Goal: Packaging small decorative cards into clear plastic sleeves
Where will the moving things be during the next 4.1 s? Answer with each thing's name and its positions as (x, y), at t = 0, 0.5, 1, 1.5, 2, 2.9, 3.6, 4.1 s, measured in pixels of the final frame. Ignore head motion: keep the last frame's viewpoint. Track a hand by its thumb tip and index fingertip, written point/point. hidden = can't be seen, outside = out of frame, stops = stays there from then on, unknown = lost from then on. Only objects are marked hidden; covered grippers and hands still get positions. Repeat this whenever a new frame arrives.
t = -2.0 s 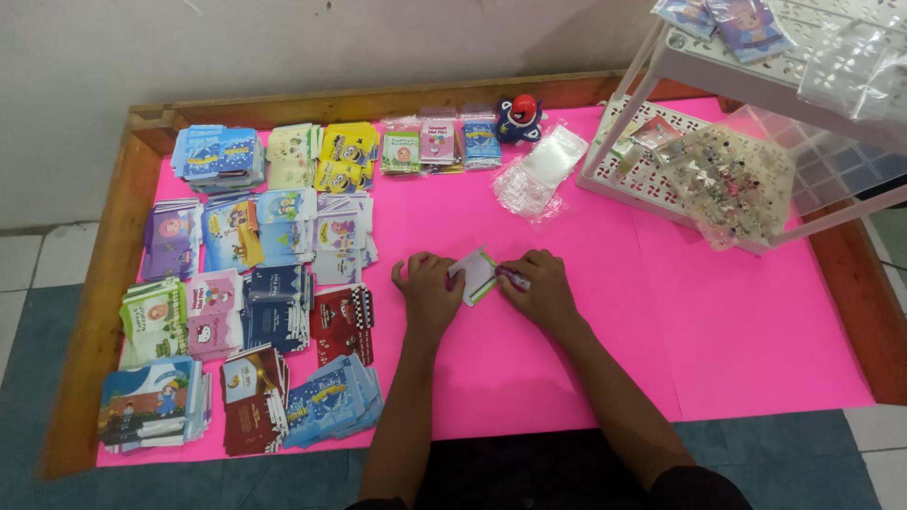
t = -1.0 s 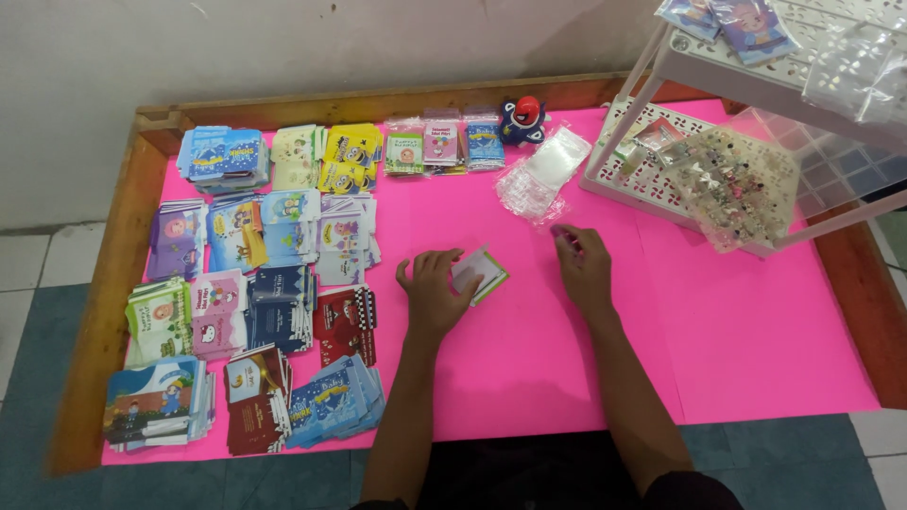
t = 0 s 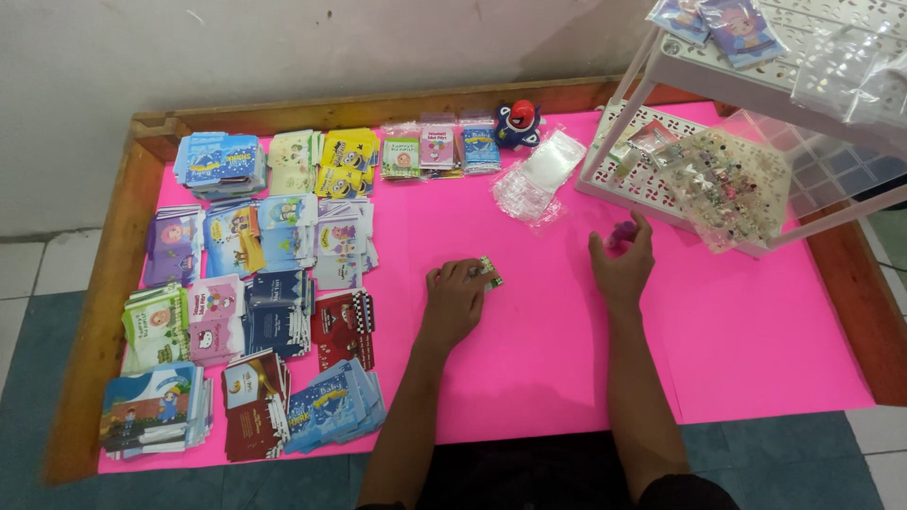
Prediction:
green cartoon card envelope: (482, 276) (487, 277) (482, 280) (483, 265) (486, 274) (478, 265) (500, 286) (498, 269)
clear plastic sleeve: hidden hidden hidden hidden hidden (538, 197) (500, 259) (487, 251)
left hand: (481, 293)/(495, 279) (489, 287)/(494, 277) (479, 297)/(480, 285) (494, 283)/(488, 273) (482, 281)/(484, 290) (475, 273)/(473, 278) (497, 290)/(498, 287) (482, 275)/(483, 276)
right hand: (593, 236)/(630, 213) (527, 260)/(523, 245) (496, 292)/(493, 263) (494, 281)/(493, 261) (497, 274)/(501, 265) (544, 186)/(546, 179) (516, 253)/(500, 271) (500, 268)/(508, 270)

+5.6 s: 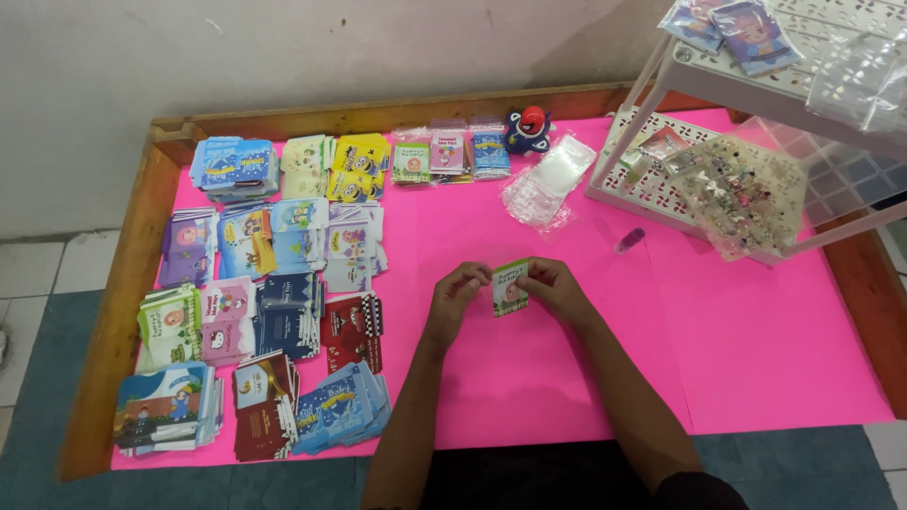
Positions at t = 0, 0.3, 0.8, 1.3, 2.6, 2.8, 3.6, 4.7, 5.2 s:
green cartoon card envelope: (510, 288) (505, 287) (505, 287) (506, 297) (527, 251) (523, 254) (509, 264) (506, 286) (478, 245)
clear plastic sleeve: (496, 285) (494, 284) (494, 282) (493, 286) (503, 293) (504, 294) (505, 284) (506, 284) (478, 239)
left hand: (479, 281)/(490, 283) (476, 277)/(490, 270) (477, 273)/(477, 259) (484, 273)/(470, 259) (498, 283)/(499, 276) (500, 284)/(502, 277) (496, 280)/(497, 275) (489, 280)/(491, 275) (454, 259)/(452, 248)
right hand: (516, 282)/(515, 284) (511, 283)/(509, 282) (510, 283)/(512, 285) (509, 295)/(512, 294) (536, 251)/(538, 255) (529, 254)/(531, 258) (510, 266)/(512, 266) (515, 270)/(520, 250) (496, 266)/(494, 258)

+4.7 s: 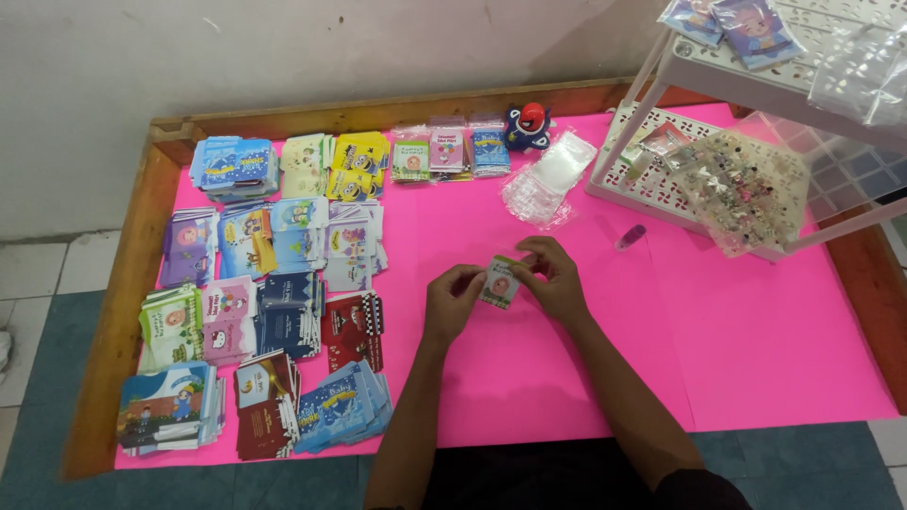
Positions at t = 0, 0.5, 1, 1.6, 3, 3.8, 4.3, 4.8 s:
green cartoon card envelope: (500, 283) (473, 243) (418, 153) (404, 158) stops
clear plastic sleeve: (500, 282) (473, 237) (419, 148) (403, 151) stops
left hand: (484, 278)/(486, 273) (449, 258)/(447, 247) (467, 269)/(468, 263) (469, 270)/(470, 266) (472, 275)/(478, 270) (230, 305)/(207, 299) (202, 324)/(190, 323) (200, 321)/(181, 320)
right hand: (510, 267)/(514, 247) (491, 264)/(489, 256) (427, 175)/(422, 161) (413, 185)/(413, 167) (492, 277)/(484, 269) stops

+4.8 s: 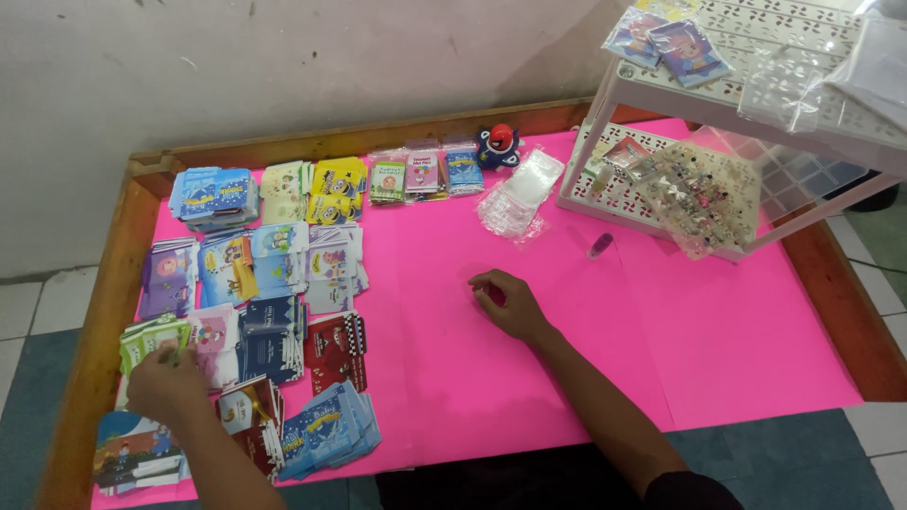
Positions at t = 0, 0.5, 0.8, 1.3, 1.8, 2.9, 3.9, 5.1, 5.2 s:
pink Hello Kitty card envelope: (214, 346) (214, 346) (214, 346) (214, 346) (216, 336) (484, 279) (465, 270) (463, 284) (463, 285)
left hand: (186, 350)/(166, 350) (185, 345)/(163, 342) (219, 326)/(200, 336) (221, 326)/(196, 324) (221, 318)/(213, 327) (452, 271)/(456, 303) (454, 291)/(435, 268) (454, 318)/(454, 307) (455, 314)/(456, 307)
right hand: (479, 297)/(472, 284) (479, 296)/(471, 282) (479, 297)/(471, 283) (478, 296)/(472, 281) (477, 294)/(470, 285) (490, 276)/(494, 267) (472, 310)/(468, 302) (488, 310)/(486, 280) (489, 308)/(489, 268)

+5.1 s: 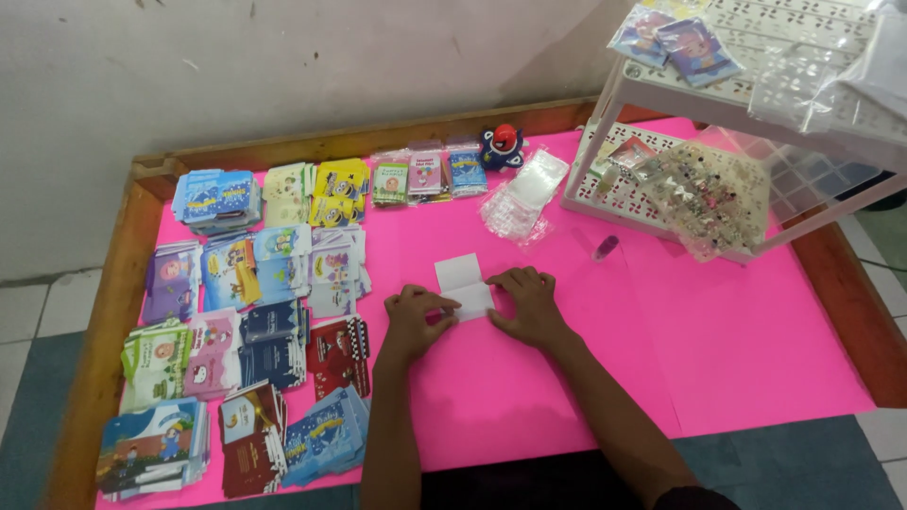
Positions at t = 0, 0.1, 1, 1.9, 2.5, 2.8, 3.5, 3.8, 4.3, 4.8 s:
purple glue stick: (605, 248) (605, 248) (605, 248) (605, 248) (605, 248) (605, 248) (589, 245) (496, 290) (476, 313) (482, 307)
left hand: (456, 321)/(456, 310) (457, 317)/(458, 309) (478, 317)/(480, 313) (467, 313)/(470, 303) (452, 296)/(442, 276) (447, 295)/(433, 267) (447, 295)/(443, 287) (439, 292)/(437, 286) stops
right hand: (491, 313)/(488, 283) (492, 311)/(491, 271) (491, 311)/(489, 305) (488, 314)/(484, 283) (489, 316)/(481, 285) (485, 309)/(478, 281) (574, 245)/(588, 233) (489, 294)/(491, 271) (464, 318)/(468, 306) (470, 310)/(476, 299)

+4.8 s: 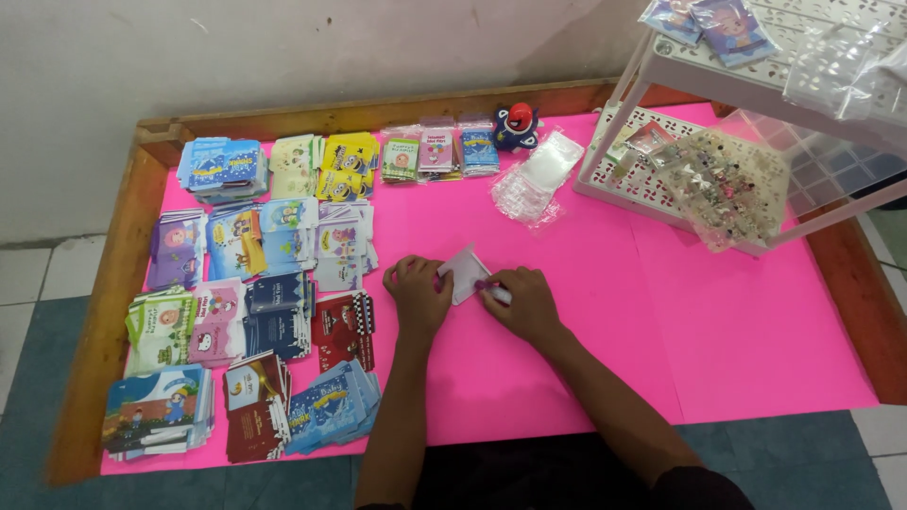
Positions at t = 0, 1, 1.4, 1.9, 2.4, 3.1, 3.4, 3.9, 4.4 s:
purple glue stick: (493, 290) (494, 290) (500, 276) (493, 268) (493, 268) (607, 232) (618, 236) (611, 234) (611, 234)
left hand: (450, 274)/(445, 267) (449, 274)/(445, 266) (449, 273)/(445, 267) (449, 272)/(445, 265) (450, 272)/(445, 265) (481, 287)/(443, 234) (486, 298)/(483, 272) (480, 288)/(486, 274) (479, 282)/(478, 267)
right hand: (481, 293)/(488, 282) (484, 292)/(489, 280) (488, 277)/(495, 265) (482, 271)/(488, 261) (481, 272)/(487, 260) (592, 238)/(608, 227) (605, 236)/(624, 228) (574, 232)/(640, 207) (488, 283)/(477, 260)

